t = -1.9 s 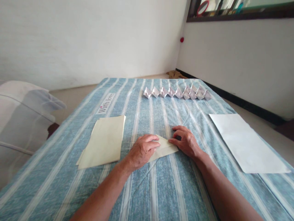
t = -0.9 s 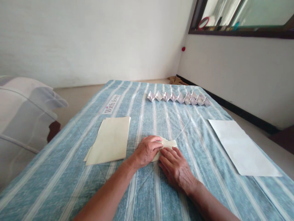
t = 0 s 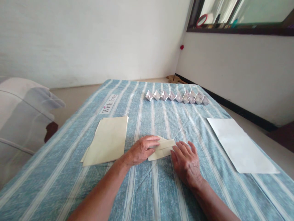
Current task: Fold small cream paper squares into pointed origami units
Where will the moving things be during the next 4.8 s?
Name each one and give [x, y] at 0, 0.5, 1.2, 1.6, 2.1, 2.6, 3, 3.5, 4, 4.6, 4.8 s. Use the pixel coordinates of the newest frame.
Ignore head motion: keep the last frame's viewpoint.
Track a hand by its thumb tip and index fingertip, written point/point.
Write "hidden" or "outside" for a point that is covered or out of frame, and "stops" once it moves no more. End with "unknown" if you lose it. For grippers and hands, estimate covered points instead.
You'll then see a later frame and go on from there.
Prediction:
folded cream paper: [161, 149] [160, 146] [160, 146] [159, 147] [159, 147] [159, 148] [160, 147] [160, 146] [159, 145] [157, 139] [159, 138]
left hand: [153, 149]/[161, 146] [151, 149]/[159, 142] [152, 148]/[155, 139] [149, 150]/[152, 138] [147, 151]/[150, 138] [144, 151]/[149, 138] [155, 145]/[159, 142] [158, 148]/[160, 146] [158, 145]/[159, 144] [156, 139]/[159, 138] [157, 140]/[161, 138]
right hand: [173, 151]/[171, 150] [159, 161]/[155, 159] [158, 161]/[155, 160] [164, 156]/[161, 156] [171, 150]/[168, 153] [177, 146]/[176, 150] [178, 144]/[177, 148] [177, 146]/[175, 150] [176, 146]/[173, 153] [170, 154]/[166, 146] [167, 157]/[162, 146]

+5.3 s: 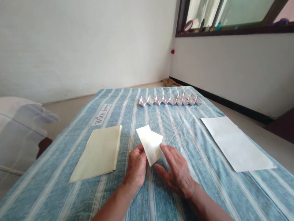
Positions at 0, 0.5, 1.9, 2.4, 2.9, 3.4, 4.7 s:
folded cream paper: [151, 144] [152, 147] [161, 155] [161, 157] [161, 156] [160, 155] [158, 154]
left hand: [156, 148]/[154, 145] [160, 151]/[157, 146] [157, 159]/[162, 156] [159, 162]/[162, 162] [158, 163]/[162, 163] [155, 164]/[162, 162] [148, 158]/[149, 162]
right hand: [159, 164]/[160, 146] [166, 159]/[159, 154] [176, 157]/[168, 157] [178, 164]/[166, 156] [170, 164]/[164, 159] [168, 159]/[164, 158] [169, 155]/[168, 157]

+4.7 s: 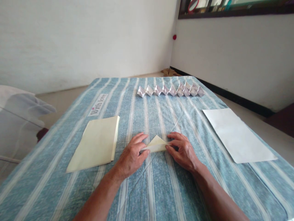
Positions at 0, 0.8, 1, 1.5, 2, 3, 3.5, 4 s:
left hand: [146, 149]/[147, 153] [145, 148]/[143, 155] [145, 148]/[143, 155] [145, 148]/[144, 155] [146, 149]/[143, 155] [145, 148]/[143, 153] [144, 149]/[143, 154] [143, 149]/[148, 142]

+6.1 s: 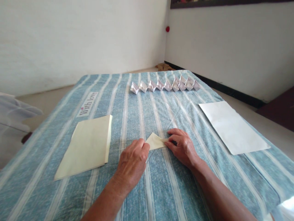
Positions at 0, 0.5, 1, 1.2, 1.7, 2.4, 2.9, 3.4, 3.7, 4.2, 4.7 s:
left hand: [139, 151]/[146, 156] [148, 148]/[146, 153] [151, 148]/[145, 151] [150, 147]/[145, 151] [150, 147]/[146, 150] [150, 147]/[145, 149] [151, 148]/[148, 145] [151, 148]/[155, 138] [148, 147]/[160, 139] [149, 147]/[162, 145] [151, 147]/[162, 143]

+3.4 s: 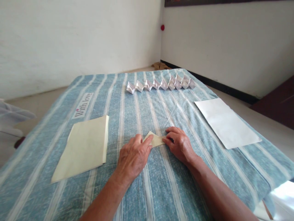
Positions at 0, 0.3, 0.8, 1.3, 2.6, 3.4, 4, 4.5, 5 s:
left hand: [149, 147]/[152, 137] [146, 146]/[157, 138] [146, 146]/[159, 143] [148, 146]/[159, 142] [150, 146]/[159, 143] [149, 146]/[159, 143] [148, 146]/[160, 141] [149, 146]/[159, 142] [148, 145]/[152, 143]
right hand: [165, 138]/[166, 143] [165, 138]/[166, 143] [165, 138]/[166, 142] [169, 137]/[168, 142] [156, 161]/[155, 163] [161, 158]/[160, 162] [161, 156]/[158, 155] [159, 157]/[158, 159] [158, 158]/[155, 157]

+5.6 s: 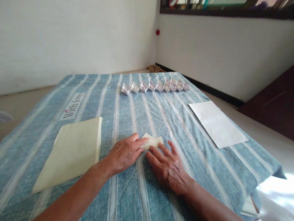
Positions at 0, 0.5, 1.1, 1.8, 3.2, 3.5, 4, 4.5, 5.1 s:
left hand: [142, 148]/[148, 143] [142, 149]/[147, 142] [142, 148]/[147, 141] [132, 150]/[138, 140] [151, 172]/[148, 149] [139, 175]/[138, 152] [140, 176]/[141, 157] [150, 179]/[146, 152] [153, 177]/[146, 151]
right hand: [151, 161]/[147, 155] [151, 162]/[145, 155] [154, 159]/[151, 157] [155, 159]/[154, 162] [154, 159]/[154, 164] [154, 158]/[153, 163] [154, 158]/[153, 163] [154, 157]/[150, 158] [153, 157]/[150, 158]

